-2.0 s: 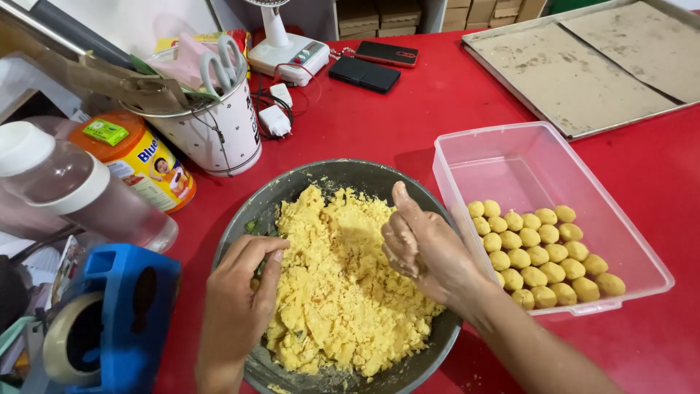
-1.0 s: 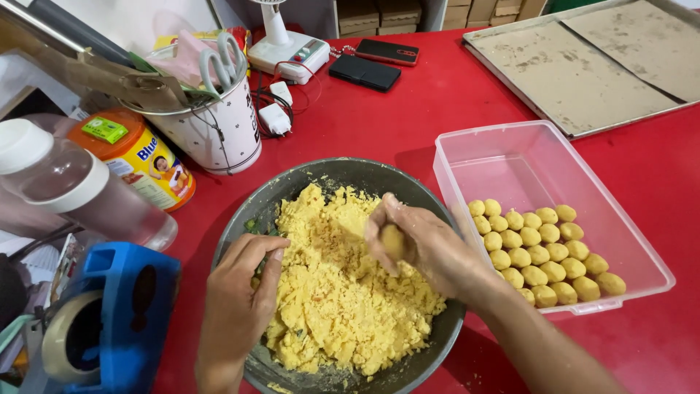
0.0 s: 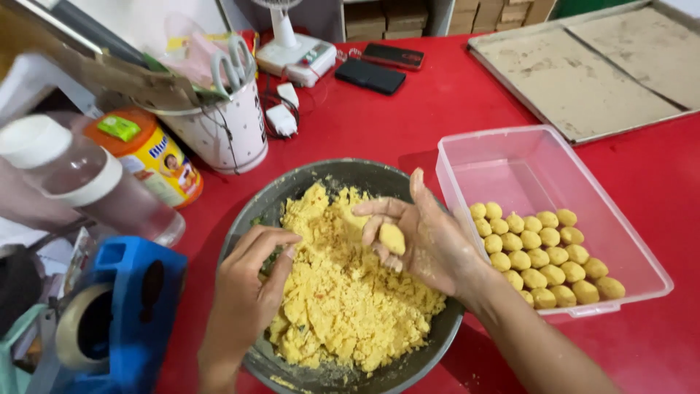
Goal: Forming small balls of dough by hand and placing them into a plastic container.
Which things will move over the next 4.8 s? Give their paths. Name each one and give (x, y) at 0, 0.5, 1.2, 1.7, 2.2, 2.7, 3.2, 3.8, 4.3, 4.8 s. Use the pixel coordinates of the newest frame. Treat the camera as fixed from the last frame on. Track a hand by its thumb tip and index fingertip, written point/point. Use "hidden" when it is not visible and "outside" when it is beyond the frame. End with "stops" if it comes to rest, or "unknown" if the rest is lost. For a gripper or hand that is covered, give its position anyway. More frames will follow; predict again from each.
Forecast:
small yellow dough ball: (392, 239) (386, 250) (345, 244) (348, 251) (350, 242) (393, 259) (404, 247) (388, 236) (386, 223) (391, 225)
left hand: (292, 250)/(301, 239) (384, 274)/(383, 227) (358, 261)/(339, 237) (360, 269)/(348, 237) (361, 261)/(352, 233) (379, 283)/(366, 237) (284, 218)/(293, 214) (282, 217)/(290, 213) (280, 216)/(290, 216) (282, 219)/(292, 221)
right hand: (417, 172)/(355, 215) (411, 187)/(346, 210) (357, 245)/(354, 233) (354, 250)/(358, 244) (367, 235)/(364, 231) (393, 203)/(373, 231) (377, 209)/(373, 230) (380, 204)/(351, 217) (386, 198)/(361, 209) (399, 184)/(361, 205)

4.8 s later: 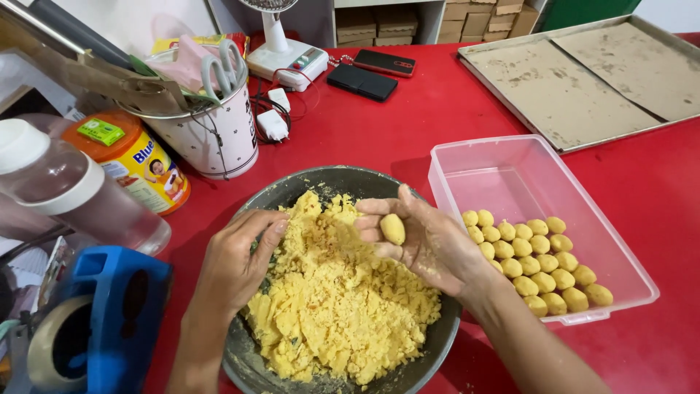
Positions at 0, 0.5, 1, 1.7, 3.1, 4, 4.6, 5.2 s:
small yellow dough ball: (393, 229) (421, 234) (405, 230) (402, 237) hidden (412, 243) (382, 236) (403, 227)
right hand: (401, 187)/(362, 208) (427, 175)/(407, 240) (389, 200)/(368, 208) (380, 216)/(361, 202) (378, 220)/(363, 217) (413, 185)/(378, 220) (379, 212)/(351, 223) (377, 219)/(367, 215)

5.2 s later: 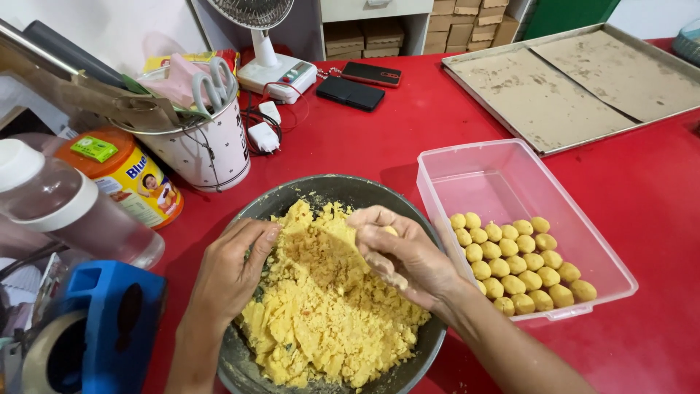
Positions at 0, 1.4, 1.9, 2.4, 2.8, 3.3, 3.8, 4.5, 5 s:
small yellow dough ball: (388, 233) (491, 208) (448, 193) (347, 252) (346, 254) (346, 250) (354, 248) (381, 246) (398, 245)
left hand: (271, 232)/(281, 238) (271, 231)/(281, 226) (309, 244)/(309, 216) (355, 270)/(351, 227) (352, 275)/(347, 224) (353, 263)/(350, 221) (365, 263)/(348, 215) (301, 239)/(299, 204) (272, 225)/(276, 206)
right hand: (363, 226)/(353, 223) (493, 204)/(485, 202) (453, 199)/(449, 184) (357, 250)/(352, 241) (355, 251)/(354, 246) (359, 250)/(350, 240) (365, 231)/(361, 224) (387, 205)/(391, 266) (383, 210)/(370, 231)

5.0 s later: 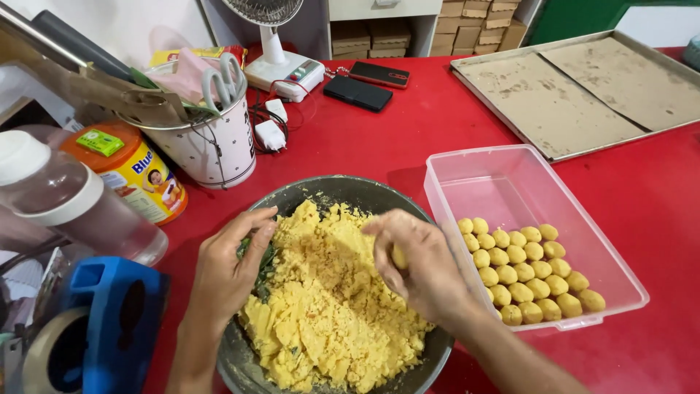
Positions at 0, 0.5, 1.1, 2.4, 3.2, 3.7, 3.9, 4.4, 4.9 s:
small yellow dough ball: (399, 256) (408, 257) (394, 245) (404, 242) (413, 245) (408, 244) (388, 240) (399, 241) (485, 189)
right hand: (385, 220)/(371, 241) (402, 198)/(399, 257) (401, 198)/(375, 235) (396, 200)/(371, 220) (409, 193)/(408, 257) (395, 202)/(397, 246) (394, 198)/(356, 218) (387, 214)/(367, 236) (471, 189)/(467, 194)

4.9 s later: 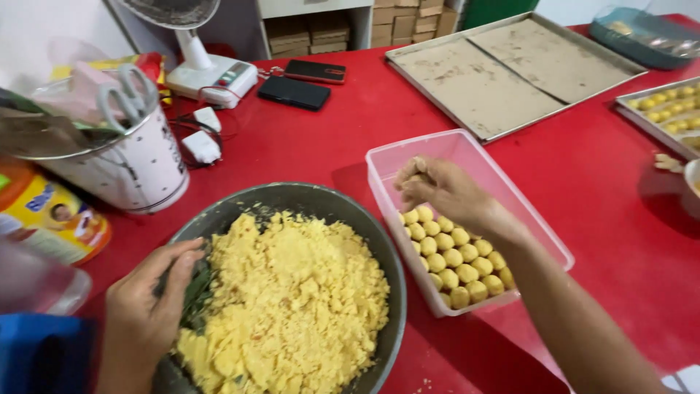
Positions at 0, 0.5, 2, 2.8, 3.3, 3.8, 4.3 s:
small yellow dough ball: (416, 182) (435, 201) (439, 205) (310, 274) (291, 284) (297, 293) (307, 281)
left hand: (188, 258)/(198, 244) (183, 253)/(195, 238) (185, 255)/(197, 242) (327, 294)/(300, 261) (297, 291)/(286, 266) (291, 319)/(288, 276) (318, 292)/(302, 263)
right hand: (403, 183)/(400, 188) (447, 192)/(434, 208) (434, 206)/(433, 207) (325, 268)/(313, 255) (300, 279)/(299, 268) (318, 284)/(316, 274) (325, 247)/(319, 249)

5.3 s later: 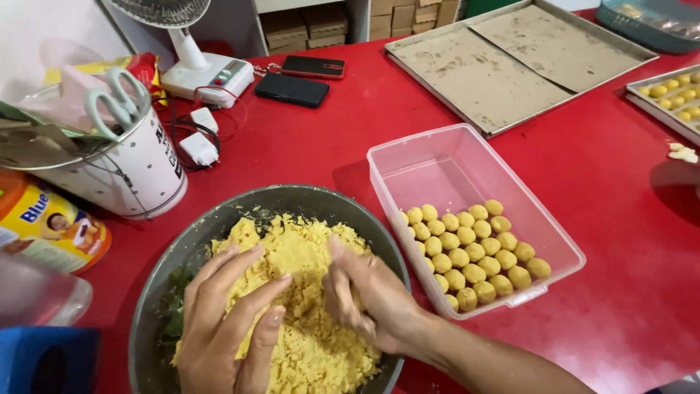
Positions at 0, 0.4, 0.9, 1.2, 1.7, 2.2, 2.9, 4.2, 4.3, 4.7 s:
small yellow dough ball: hidden hidden hidden (357, 289) (353, 292) (354, 281) (356, 265) (362, 278) (369, 277) (364, 280)
left hand: (271, 308)/(288, 279) (261, 314)/(278, 283) (277, 300)/(276, 292) (272, 298)/(267, 278) (273, 297)/(268, 275) (270, 296)/(268, 280) (270, 298)/(272, 283) (275, 297)/(278, 281) (274, 298)/(278, 283) (278, 300)/(276, 277)
right hand: (330, 236)/(353, 314) (314, 256)/(301, 265) (352, 213)/(355, 296) (316, 246)/(288, 250) (320, 252)/(318, 303) (323, 260)/(310, 264) (371, 203)/(351, 270) (326, 242)/(300, 238) (339, 224)/(305, 238) (325, 260)/(304, 235)

